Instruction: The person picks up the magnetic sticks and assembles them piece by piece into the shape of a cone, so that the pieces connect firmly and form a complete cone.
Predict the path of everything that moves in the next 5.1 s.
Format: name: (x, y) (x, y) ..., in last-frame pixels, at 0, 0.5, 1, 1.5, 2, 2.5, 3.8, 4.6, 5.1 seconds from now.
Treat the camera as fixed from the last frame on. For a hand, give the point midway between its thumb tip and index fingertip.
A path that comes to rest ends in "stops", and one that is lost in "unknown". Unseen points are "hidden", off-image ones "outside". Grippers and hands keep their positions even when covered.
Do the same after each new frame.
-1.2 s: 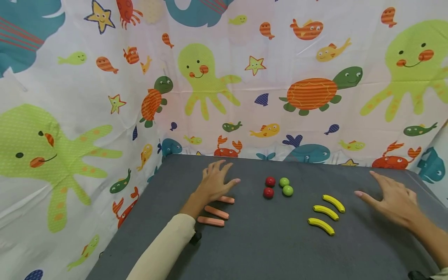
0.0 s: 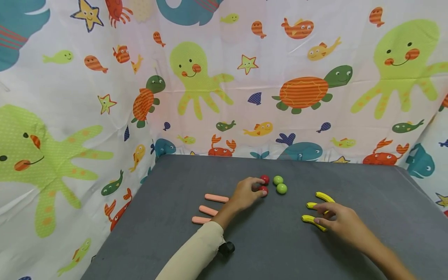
red magnetic ball: (263, 191) (263, 191) (263, 193) (261, 190) (263, 196) (266, 204) (277, 217) stops
curved yellow magnetic stick: (315, 221) (315, 221) (315, 221) (316, 220) (312, 216) (303, 217) (294, 226) (297, 232) (290, 238)
left hand: (266, 186) (267, 189) (266, 189) (265, 187) (267, 194) (270, 203) (280, 216) (278, 222) (282, 229)
right hand: (313, 215) (313, 220) (313, 220) (315, 220) (309, 217) (301, 217) (290, 223) (287, 220) (280, 216)

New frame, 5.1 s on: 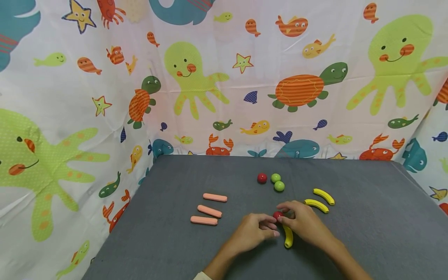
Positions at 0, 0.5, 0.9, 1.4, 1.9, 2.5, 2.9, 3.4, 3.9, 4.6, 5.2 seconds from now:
red magnetic ball: (278, 216) (281, 218) (282, 219) (283, 226) stops
curved yellow magnetic stick: (288, 235) (279, 233) (277, 233) (275, 235) hidden hidden hidden hidden hidden hidden hidden
curved yellow magnetic stick: (318, 205) (318, 205) (318, 205) (318, 205) (318, 205) (315, 204) (316, 209) (317, 212) (313, 209) (300, 213) (296, 216)
right hand: (278, 213) (278, 217) (280, 216) (284, 222) (297, 202) (313, 198) (313, 203) (313, 208) (309, 207) (298, 208) (293, 210)

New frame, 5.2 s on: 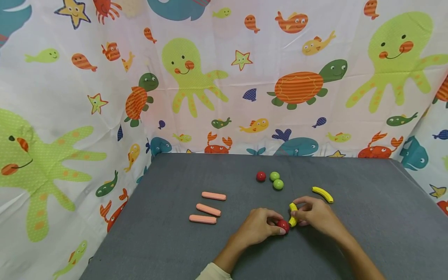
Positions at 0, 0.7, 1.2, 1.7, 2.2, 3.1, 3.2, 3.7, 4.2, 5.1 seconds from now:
red magnetic ball: (283, 226) (283, 227) (283, 227) (284, 229) (293, 230) (300, 229) stops
curved yellow magnetic stick: hidden hidden (272, 231) (271, 235) (285, 244) (301, 250) stops
left hand: (285, 225) (286, 225) (276, 226) (269, 233) (280, 243) (289, 242) (288, 237) (272, 198) (262, 174) (263, 174)

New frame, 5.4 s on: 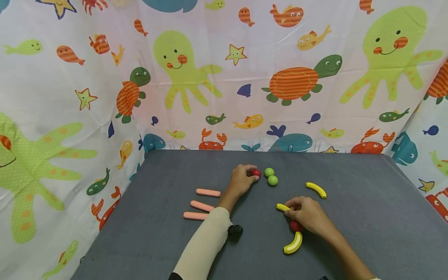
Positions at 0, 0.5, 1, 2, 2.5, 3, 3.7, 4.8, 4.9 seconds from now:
red magnetic ball: (255, 173) (255, 174) (258, 180) (266, 197) (271, 201) (272, 202) stops
curved yellow magnetic stick: (295, 245) (295, 245) (293, 243) (291, 244) (291, 244) (290, 245) (290, 244) (283, 243) (281, 243)
left hand: (258, 172) (258, 172) (262, 179) (271, 196) (274, 200) (274, 201) (278, 212) (278, 239) (276, 237)
right hand: (285, 210) (285, 210) (286, 207) (284, 207) (284, 207) (284, 208) (277, 199) stops

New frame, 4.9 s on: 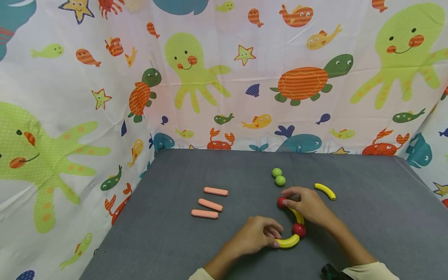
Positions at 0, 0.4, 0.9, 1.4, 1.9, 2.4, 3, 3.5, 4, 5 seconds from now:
red magnetic ball: (299, 230) (293, 232) (279, 231) (272, 229) (261, 222) (259, 219) hidden hidden hidden hidden
red magnetic ball: (282, 202) (291, 204) (295, 209) (295, 214) (291, 220) (290, 222) stops
curved yellow magnetic stick: (288, 243) (277, 236) (263, 226) (259, 219) (254, 209) stops
curved yellow magnetic stick: (297, 215) (300, 219) (295, 226) (289, 229) (278, 230) (275, 230) (278, 231) (280, 233) hidden hidden
left hand: (283, 237) (271, 226) (262, 213) (261, 207) (258, 199) (260, 196) (287, 215) (292, 220) stops
right hand: (282, 198) (290, 198) (293, 204) (294, 211) (290, 217) (290, 219) (294, 196) (306, 182) (320, 181) (323, 188)

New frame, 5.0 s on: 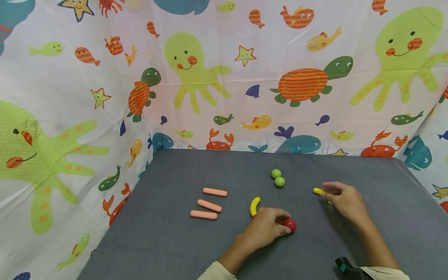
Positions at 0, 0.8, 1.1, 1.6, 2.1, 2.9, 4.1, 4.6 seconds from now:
red magnetic ball: hidden hidden hidden hidden hidden hidden (260, 221) (270, 228)
red magnetic ball: (290, 225) (290, 224) (290, 223) (290, 222) (290, 222) (290, 223) (291, 225) (299, 223)
curved yellow magnetic stick: (253, 206) (253, 206) (253, 206) (253, 206) (253, 206) (252, 206) (255, 207) (264, 213)
curved yellow magnetic stick: hidden hidden hidden hidden hidden hidden (277, 231) (288, 234)
curved yellow magnetic stick: (323, 194) (322, 201) (321, 201) (313, 202) (299, 208) (298, 210) (296, 210) (294, 207)
left hand: (292, 224) (292, 223) (292, 222) (292, 222) (292, 223) (291, 223) (260, 201) (268, 207)
right hand: (322, 190) (320, 197) (318, 197) (309, 196) (297, 202) (295, 203) stops

